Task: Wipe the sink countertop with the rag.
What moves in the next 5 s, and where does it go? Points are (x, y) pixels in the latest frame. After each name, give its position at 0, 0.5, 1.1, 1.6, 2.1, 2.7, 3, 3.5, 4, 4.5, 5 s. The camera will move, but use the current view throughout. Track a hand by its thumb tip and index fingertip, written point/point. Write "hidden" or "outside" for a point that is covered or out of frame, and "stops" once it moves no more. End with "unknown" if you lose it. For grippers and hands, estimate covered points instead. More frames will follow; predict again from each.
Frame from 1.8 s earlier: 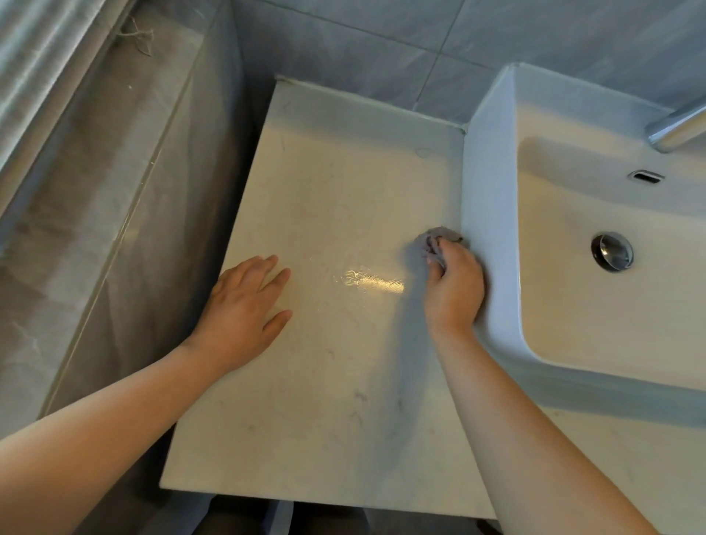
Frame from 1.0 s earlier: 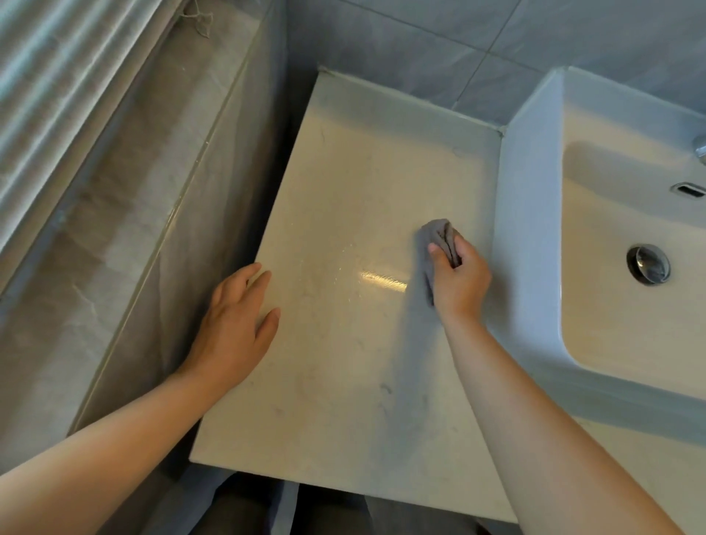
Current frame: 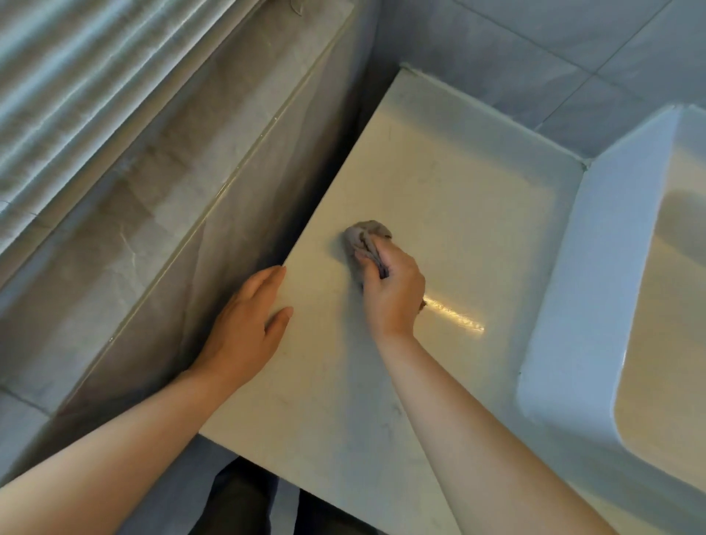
gray cloth rag: (368, 245) (389, 180) (352, 189) (262, 292) (328, 257) (391, 271) (329, 301) (285, 288) (371, 304) (292, 379) (409, 307)
left hand: (289, 305)/(279, 263) (268, 328)/(252, 293) (259, 345)/(243, 306) (241, 369)/(231, 331) (235, 382)/(224, 339) (239, 392)/(228, 349) (239, 393)/(230, 351) (229, 399)/(222, 353) (221, 436)/(216, 384) (227, 439)/(219, 384) (243, 446)/(219, 387)
right hand: (363, 258)/(360, 246) (383, 184)/(385, 173) (349, 195)/(355, 174) (265, 295)/(264, 275) (323, 267)/(329, 243) (378, 276)/(385, 253) (326, 311)/(331, 285) (283, 291)/(286, 267) (361, 313)/(372, 288) (291, 391)/(292, 362) (404, 314)/(407, 301)

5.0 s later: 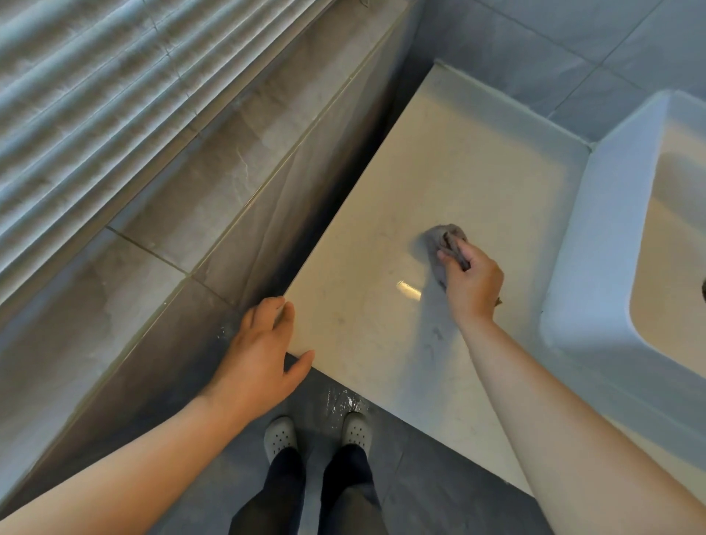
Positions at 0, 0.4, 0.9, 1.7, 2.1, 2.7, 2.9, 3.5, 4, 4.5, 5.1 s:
gray cloth rag: (447, 248) (392, 320) (440, 289) (467, 313) (534, 275) (460, 331) (454, 368) (405, 389) (441, 344) (449, 310) (400, 287)
left hand: (308, 351)/(286, 305) (337, 361)/(319, 323) (357, 370)/(333, 331) (363, 376)/(333, 332) (363, 379)/(332, 331) (362, 381)/(332, 332) (352, 382)/(332, 331) (337, 386)/(331, 334) (293, 393)/(284, 335) (287, 392)/(285, 329) (259, 394)/(253, 351)
right hand: (443, 254)/(445, 244) (392, 326)/(395, 300) (439, 305)/(439, 285) (468, 328)/(472, 308) (529, 286)/(532, 275) (451, 354)/(455, 330) (458, 366)/(460, 347) (397, 406)/(407, 382) (432, 360)/(442, 340) (440, 318)/(446, 303) (393, 296)/(399, 277)

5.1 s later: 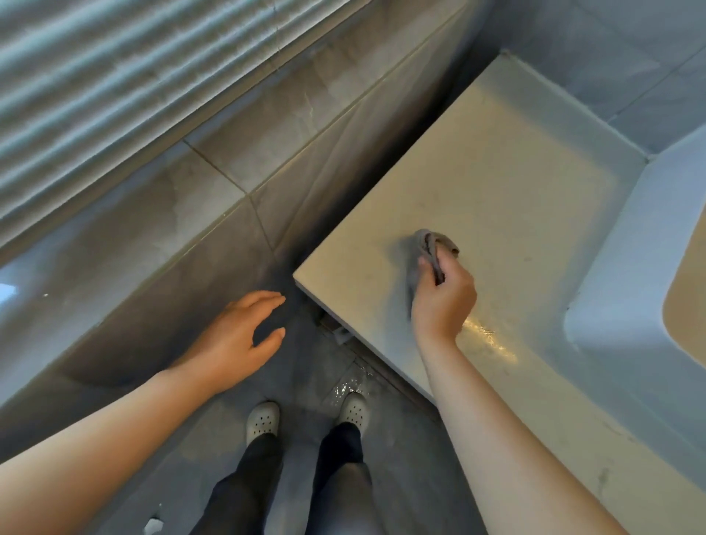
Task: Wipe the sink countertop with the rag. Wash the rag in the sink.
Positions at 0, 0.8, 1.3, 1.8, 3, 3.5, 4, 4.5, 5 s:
gray cloth rag: (432, 254) (332, 232) (302, 333) (503, 485) outside outside outside outside outside
left hand: (285, 326)/(284, 289) (249, 354)/(245, 332) (221, 370)/(226, 349) (329, 382)/(344, 366) outside outside outside outside outside
right hand: (424, 261)/(433, 245) (327, 240)/(331, 222) (304, 317)/(301, 306) (517, 445)/(507, 429) outside outside outside outside outside

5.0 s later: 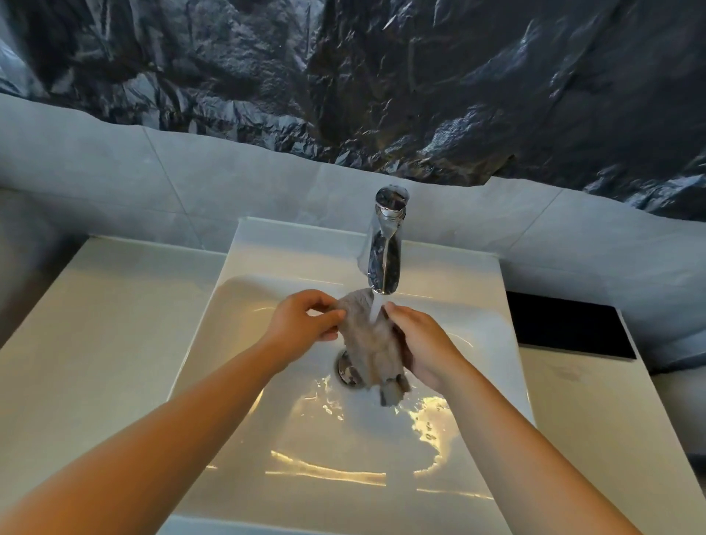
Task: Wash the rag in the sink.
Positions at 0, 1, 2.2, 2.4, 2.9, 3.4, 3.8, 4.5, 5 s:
gray cloth rag: (372, 342) (342, 330) (374, 337) (357, 338) (370, 341) (340, 335) (362, 344) (353, 340) (352, 343)
left hand: (341, 313)/(339, 312) (336, 293)/(341, 294) (349, 301)/(339, 321) (337, 278)/(334, 295) (360, 296)/(366, 315) (336, 288)/(347, 303) (366, 327)/(349, 334) (336, 304)/(339, 315) (350, 305)/(354, 341)
right hand: (381, 306)/(366, 316) (374, 333)/(378, 333) (413, 290)/(415, 308) (384, 360)/(409, 364) (390, 305)/(383, 309) (374, 339)/(375, 346) (377, 299)/(369, 303) (383, 318)/(376, 319) (364, 301)/(360, 315)

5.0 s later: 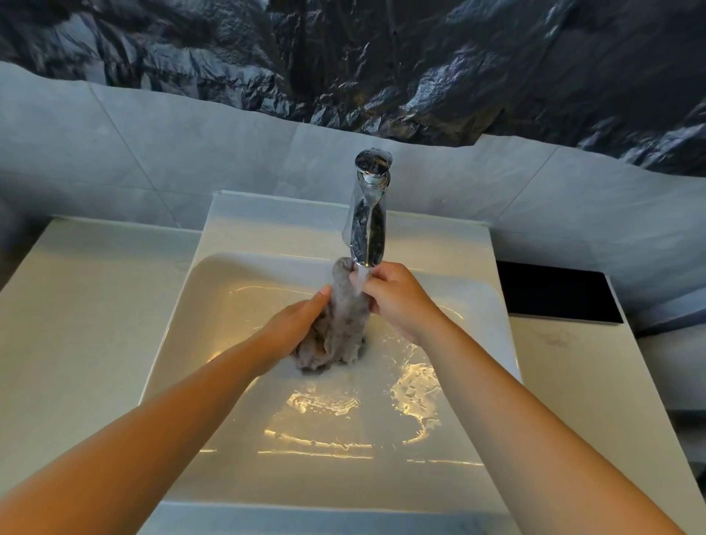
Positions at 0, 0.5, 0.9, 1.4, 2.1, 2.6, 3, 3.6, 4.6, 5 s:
gray cloth rag: (338, 320) (346, 317) (349, 324) (327, 338) (332, 328) (300, 324) (314, 344) (308, 356) (354, 391) (380, 384)
chrome faucet lever handle: (373, 162) (373, 162) (373, 162) (373, 162) (371, 163) (366, 181) stops
left hand: (333, 281)/(340, 317) (327, 289)/(341, 293) (357, 323)/(348, 316) (332, 283)/(332, 299) (331, 286)/(338, 298) (312, 274)/(319, 294) (317, 311)/(333, 311) (309, 311)/(325, 337) (340, 365)/(329, 368) (316, 388)/(299, 388)
right hand: (349, 276)/(345, 291) (361, 314)/(356, 321) (375, 292)/(359, 288) (388, 294)/(391, 283) (380, 195)/(378, 153) (379, 221)/(376, 187) (371, 304)/(359, 295) (365, 318)/(357, 324) (395, 304)/(389, 313) (417, 342)/(430, 308)

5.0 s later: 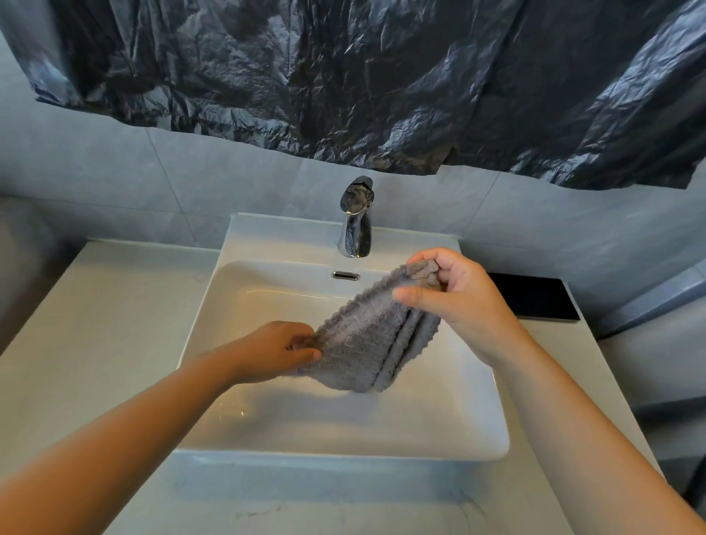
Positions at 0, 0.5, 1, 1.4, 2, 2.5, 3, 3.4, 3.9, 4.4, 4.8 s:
gray cloth rag: (370, 336) (361, 347) (349, 349) (336, 361) (307, 344) (315, 327) (345, 304) (347, 299) (338, 280) (317, 294) (339, 296)
left hand: (320, 352)/(307, 356) (308, 335)/(273, 346) (334, 307)/(346, 306) (345, 330)/(348, 309) (301, 308)/(328, 290) (296, 294)/(299, 273) (299, 268)/(293, 271) (343, 248)/(350, 263) (337, 243)/(343, 249) (257, 248)/(265, 250) (311, 301)/(304, 268)
right hand: (392, 292)/(400, 270) (464, 272)/(472, 300) (396, 303)/(380, 285) (371, 306)/(345, 294) (347, 323)/(342, 319) (366, 285)/(354, 282) (381, 251)/(389, 260) (360, 256)/(356, 260) (333, 330)/(348, 263) (322, 335)/(334, 285) (338, 282)/(332, 244)

